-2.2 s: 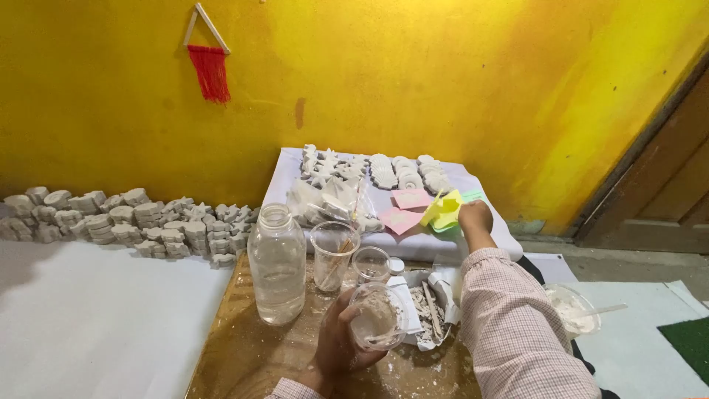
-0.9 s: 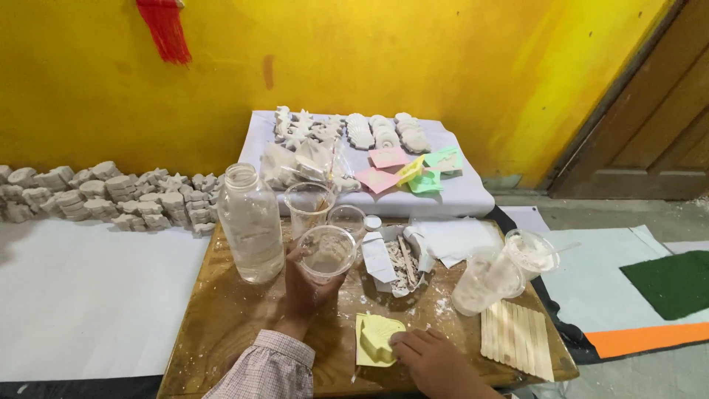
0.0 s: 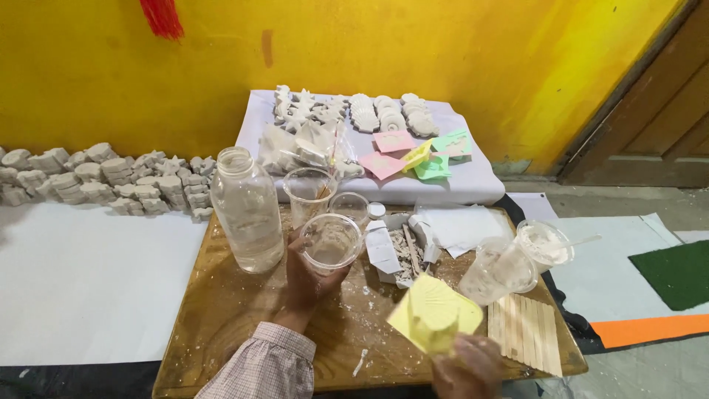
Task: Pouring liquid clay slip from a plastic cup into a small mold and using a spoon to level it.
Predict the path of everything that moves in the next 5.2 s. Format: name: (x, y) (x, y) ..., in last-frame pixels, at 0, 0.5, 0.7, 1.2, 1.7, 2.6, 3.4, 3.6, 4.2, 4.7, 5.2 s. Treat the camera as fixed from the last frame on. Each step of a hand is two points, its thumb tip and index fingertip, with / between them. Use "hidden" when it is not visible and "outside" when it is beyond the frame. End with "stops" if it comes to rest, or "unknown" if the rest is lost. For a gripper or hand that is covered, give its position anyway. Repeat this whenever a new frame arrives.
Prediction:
clear plastic cup of clay slip: (330, 245) (329, 244) (330, 245) (343, 255) (342, 254) (346, 253) (333, 251) stops
yellow shell mold: (434, 316) (373, 319) (364, 316) stops
clear plastic spoon: hidden hidden hidden (364, 263) (354, 267) (377, 253) (409, 280) (404, 287) (377, 313) (374, 313) (374, 305)
left hand: (351, 260)/(314, 241) (350, 263)/(312, 242) (352, 262)/(312, 242) (358, 279)/(325, 259) (355, 279)/(334, 261) (358, 270)/(338, 255) (353, 272)/(315, 246) (351, 271)/(311, 247) (351, 269)/(309, 244) (353, 272)/(311, 248) (351, 278)/(312, 248)
right hand: (440, 338)/(449, 334) (396, 295)/(397, 302) (374, 296)/(378, 281) (380, 285)/(387, 248) (350, 272)/(349, 259) (375, 247)/(375, 249) (428, 271)/(426, 276) (418, 279)/(413, 288) (385, 320)/(384, 310) (382, 317)/(375, 312) (382, 310)/(379, 303)

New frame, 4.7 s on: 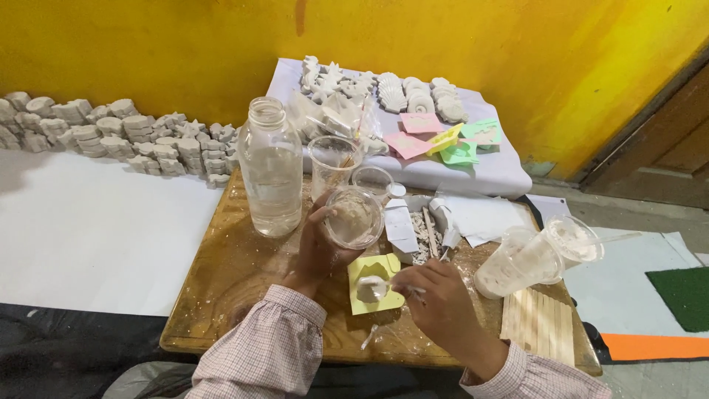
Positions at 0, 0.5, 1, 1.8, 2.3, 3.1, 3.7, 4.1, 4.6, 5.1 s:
clear plastic cup of clay slip: (353, 218) (353, 220) (357, 234) (356, 223) (351, 216) (352, 220) (356, 235) (360, 229) (355, 218) (351, 214)
clear plastic spoon: (392, 285) (393, 277) (367, 233) (416, 240) (420, 266) (400, 281) (367, 233) (387, 242) (423, 249) (424, 267)
left hand: (374, 242)/(335, 210) (371, 248)/(336, 211) (379, 260)/(362, 238) (376, 241)/(347, 222) (370, 237)/(333, 209) (371, 243)/(334, 216) (377, 257)/(354, 245) (374, 250)/(361, 234) (375, 242)/(340, 215) (368, 234)/(335, 208)
right hand: (399, 291)/(393, 284) (400, 282)/(398, 276) (372, 237)/(366, 229) (441, 239)/(435, 236) (437, 277)/(434, 265) (408, 289)/(403, 281) (377, 244)/(366, 241) (393, 238)/(385, 234) (445, 246)/(434, 248) (437, 277)/(433, 264)

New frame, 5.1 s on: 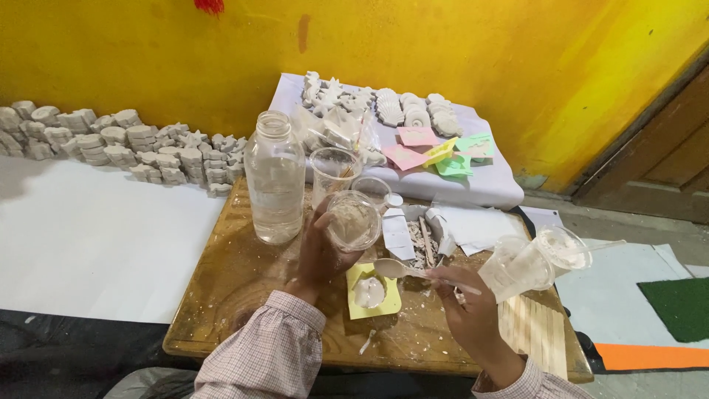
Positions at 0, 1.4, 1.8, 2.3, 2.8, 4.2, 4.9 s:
clear plastic cup of clay slip: (351, 223) (358, 237) (364, 233) (358, 227) (356, 227) (352, 235) (356, 224)
clear plastic spoon: (421, 274) hidden (387, 247) (421, 257) (419, 275) hidden (419, 259)
left hand: (367, 242)/(337, 217) (373, 252)/(359, 245) (373, 253)/(360, 235) (374, 248)/(345, 224) (371, 244)/(342, 223) (368, 248)/(356, 243) (358, 234)/(343, 222)
right hand: (434, 284)/(430, 271) (367, 251)/(362, 248) (394, 247)/(382, 243) (442, 252)/(430, 251) (431, 283)/(423, 274) (365, 252)/(358, 249) (435, 247)/(429, 273)

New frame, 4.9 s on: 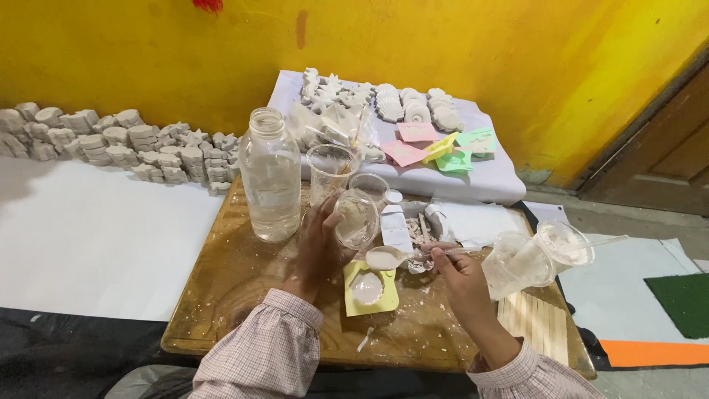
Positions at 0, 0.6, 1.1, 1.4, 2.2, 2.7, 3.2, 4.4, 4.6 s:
clear plastic cup of clay slip: (353, 221) (354, 220) (354, 227) (353, 230) (357, 235) (362, 239) (360, 226) (355, 229) (357, 233)
clear plastic spoon: (415, 255) (387, 290) (385, 292) (421, 264) hidden hidden (408, 244) (397, 282) (390, 254)
left hand: (356, 230)/(339, 218) (361, 237)/(340, 216) (369, 243)/(340, 230) (374, 252)/(344, 233) (371, 254)/(352, 244) (373, 250)/(358, 240) (367, 242)/(348, 221) (372, 256)/(341, 233) (372, 252)/(344, 238)
right hand: (432, 243)/(426, 269) (398, 300)/(386, 290) (400, 303)/(382, 295) (429, 269)/(417, 260) (365, 249)/(358, 245) (371, 251)/(363, 256) (427, 242)/(417, 238) (405, 292)/(393, 280) (394, 260)/(388, 249)

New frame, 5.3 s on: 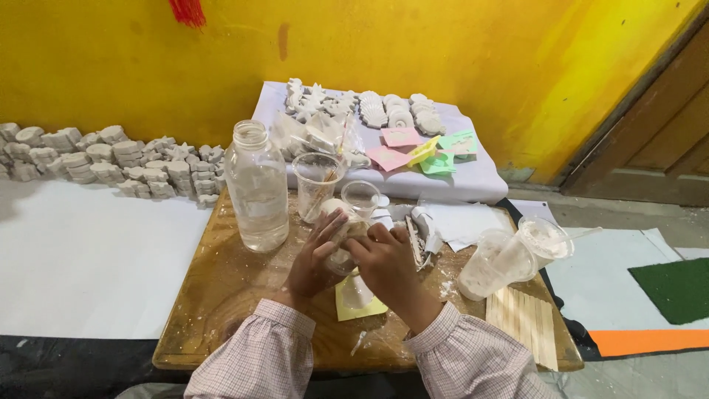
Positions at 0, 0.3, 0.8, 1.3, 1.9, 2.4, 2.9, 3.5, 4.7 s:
clear plastic spoon: (379, 252) (379, 250) (380, 248) (403, 272) (385, 291) (400, 262) hidden hidden hidden
left hand: (360, 255)/(339, 246) (359, 255)/(342, 248) (353, 248)/(342, 233) (351, 243)/(326, 224) (353, 244)/(325, 229) (360, 254)/(323, 236) (353, 246)/(347, 247) (358, 259)/(338, 248) (356, 255)/(336, 247)
right hand: (350, 248)/(350, 246) (354, 249)/(350, 249) (394, 250)/(392, 246) (416, 285)/(411, 272) (400, 310)/(397, 304) (409, 275)/(412, 259) (352, 249)/(353, 257) (363, 242)/(353, 250) (356, 249)/(348, 248)

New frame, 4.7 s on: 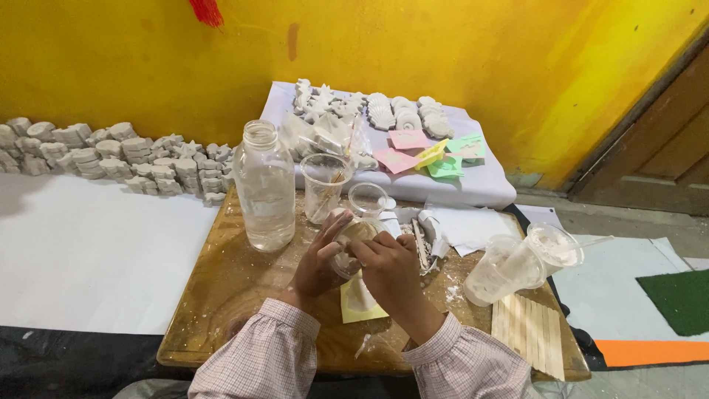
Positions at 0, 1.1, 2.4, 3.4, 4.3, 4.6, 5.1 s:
clear plastic cup of clay slip: (350, 241) (343, 225) (335, 219) stops
yellow shell mold: (361, 298) (361, 298) (361, 298) (361, 298) (366, 293) (363, 307) (374, 310)
clear plastic spoon: hidden (403, 271) (355, 223) (317, 203) stops
popsicle stick board: (528, 334) (528, 334) (528, 334) (551, 341) (421, 340) (422, 238) (419, 230)
left hand: (363, 256)/(344, 248) (360, 246)/(329, 220) (357, 242)/(319, 212) (347, 278)/(339, 266) (354, 264)/(352, 263) (343, 289)/(356, 287) (375, 269)/(376, 275)
right hand: (363, 251)/(355, 250) (421, 284)/(421, 278) (371, 243)/(387, 207) (554, 356)/(584, 350) (454, 317)/(456, 314) (432, 285)/(434, 280) (454, 253)/(459, 251)

